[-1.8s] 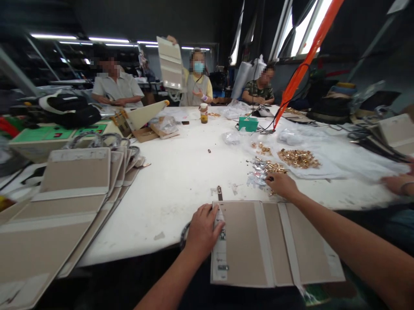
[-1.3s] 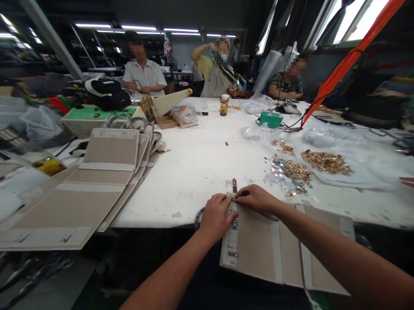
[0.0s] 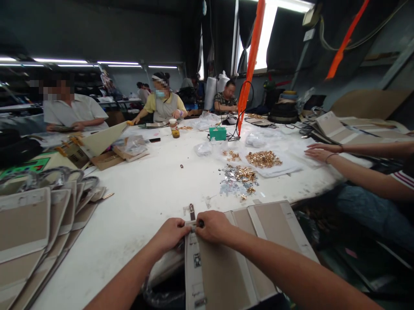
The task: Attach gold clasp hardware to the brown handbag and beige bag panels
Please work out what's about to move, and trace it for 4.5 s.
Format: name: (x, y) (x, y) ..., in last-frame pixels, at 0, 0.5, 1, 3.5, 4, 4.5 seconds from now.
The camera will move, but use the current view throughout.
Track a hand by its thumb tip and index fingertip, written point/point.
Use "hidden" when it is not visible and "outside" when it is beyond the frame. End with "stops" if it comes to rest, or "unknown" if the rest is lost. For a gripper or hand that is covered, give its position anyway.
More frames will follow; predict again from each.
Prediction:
beige bag panel with handles: (246, 257) (256, 260) (253, 259) (165, 166) (169, 172) (169, 172)
brown bag panel with beige backing and handles: (16, 254) (16, 254) (16, 254) (16, 254) (16, 254) outside
wooden-handled hand tool: hidden (213, 219) (186, 221) (190, 167) (184, 205) hidden
left hand: (193, 226)/(186, 233) (194, 232)/(185, 234) (193, 233)/(186, 235) (18, 268)/(4, 266) (46, 219)/(18, 220) outside
right hand: (198, 228)/(199, 226) (198, 203)/(206, 212) (184, 203)/(191, 220) (187, 151)/(187, 151) (174, 195)/(180, 199) (170, 219)/(176, 220)

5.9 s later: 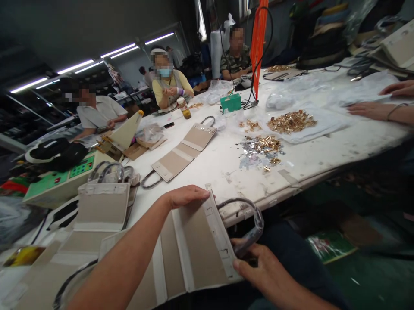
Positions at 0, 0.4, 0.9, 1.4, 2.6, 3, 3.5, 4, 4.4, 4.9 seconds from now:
brown bag panel with beige backing and handles: (169, 258) (177, 263) (177, 264) (181, 266) (179, 262) stops
wooden-handled hand tool: hidden hidden (241, 218) (269, 216) hidden hidden hidden hidden hidden hidden
small silver backing plate: hidden hidden hidden hidden hidden (248, 171) (219, 210) stops
right hand: (233, 263)/(222, 249) (242, 255)/(239, 262) (241, 226)/(238, 220) (228, 214)/(225, 207) (254, 169)/(254, 169) (248, 173)/(249, 174) (221, 207)/(220, 211) (220, 207)/(220, 208) (220, 206)/(220, 208) (220, 209)/(223, 211)

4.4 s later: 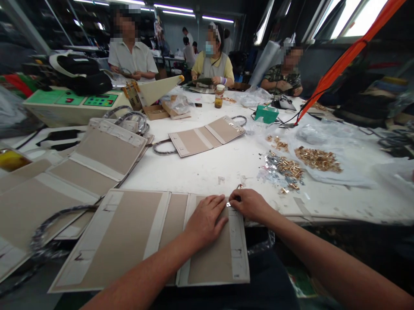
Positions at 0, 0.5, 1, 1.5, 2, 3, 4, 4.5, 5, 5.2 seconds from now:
wooden-handled hand tool: hidden hidden hidden hidden hidden hidden hidden (234, 203) (226, 196) (227, 198)
square metal clasp washer: hidden hidden hidden hidden hidden (262, 162) (234, 235) stops
right hand: (232, 202)/(230, 204) (232, 204)/(233, 208) (237, 211)/(235, 207) (237, 208)/(238, 208) (236, 206)/(235, 208) (263, 165)/(263, 166) (236, 232)/(237, 228) (251, 172)/(251, 193) (227, 174)/(233, 195) (212, 180)/(225, 201)

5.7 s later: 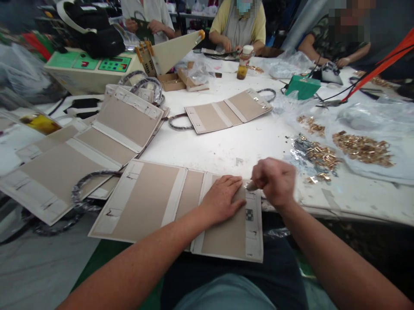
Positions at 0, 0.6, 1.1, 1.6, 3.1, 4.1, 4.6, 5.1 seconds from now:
brown bag panel with beige backing and handles: (190, 209) (188, 217) (190, 215) (191, 211) (189, 204) (166, 271) outside outside
wooden-handled hand tool: (253, 184) (266, 196) (277, 217) (273, 213) (247, 200) hidden hidden hidden
left hand: (246, 204)/(246, 184) (237, 269)/(252, 230) (241, 257)/(256, 223) (242, 258)/(255, 220) (236, 254)/(249, 219) (100, 268)/(132, 208) outside/(75, 307) outside
right hand: (266, 161)/(265, 184) (266, 167)/(266, 186) (283, 182)/(282, 202) (285, 182)/(284, 204) (240, 183)/(251, 206) (272, 261)/(250, 224) unknown

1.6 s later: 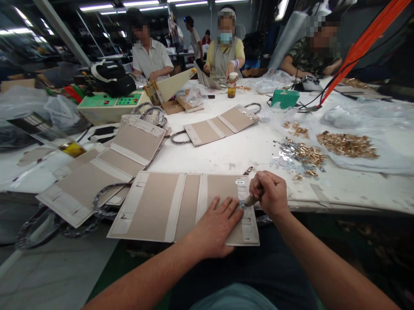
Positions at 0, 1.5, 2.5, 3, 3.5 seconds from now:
brown bag panel with beige backing and handles: (189, 208) (188, 204) (160, 220) (137, 270) (149, 266)
wooden-handled hand tool: (252, 199) (228, 189) hidden hidden hidden
left hand: (235, 248)/(245, 212) (231, 245)/(240, 212) (123, 217)/(140, 189) (63, 262)/(110, 238) (75, 260)/(121, 244)
right hand: (258, 173)/(260, 191) (222, 176)/(233, 195) (218, 204)/(213, 191) (205, 205)/(201, 188) (202, 201)/(197, 197)

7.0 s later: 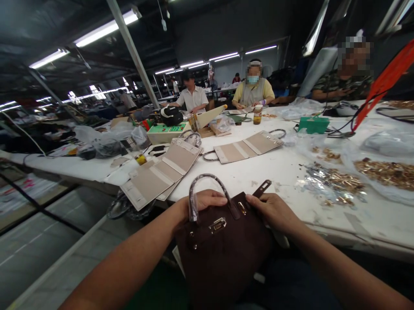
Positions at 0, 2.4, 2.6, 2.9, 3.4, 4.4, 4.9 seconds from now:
brown bag panel with beige backing and handles: (223, 250) (299, 224) (291, 223) (266, 220) stops
wooden-handled hand tool: (280, 238) (408, 264) (376, 255) (330, 251) (298, 208) (259, 185) (258, 187)
left hand: (229, 202)/(233, 207) (267, 188)/(260, 174) (268, 181)/(264, 175) (254, 198)/(246, 200) (256, 196)/(248, 196) stops
right hand: (246, 195)/(257, 214) (383, 187)/(399, 225) (352, 189)/(368, 225) (297, 199)/(310, 224) (282, 175)/(292, 191) (249, 159)/(255, 168) (248, 162)/(255, 170)

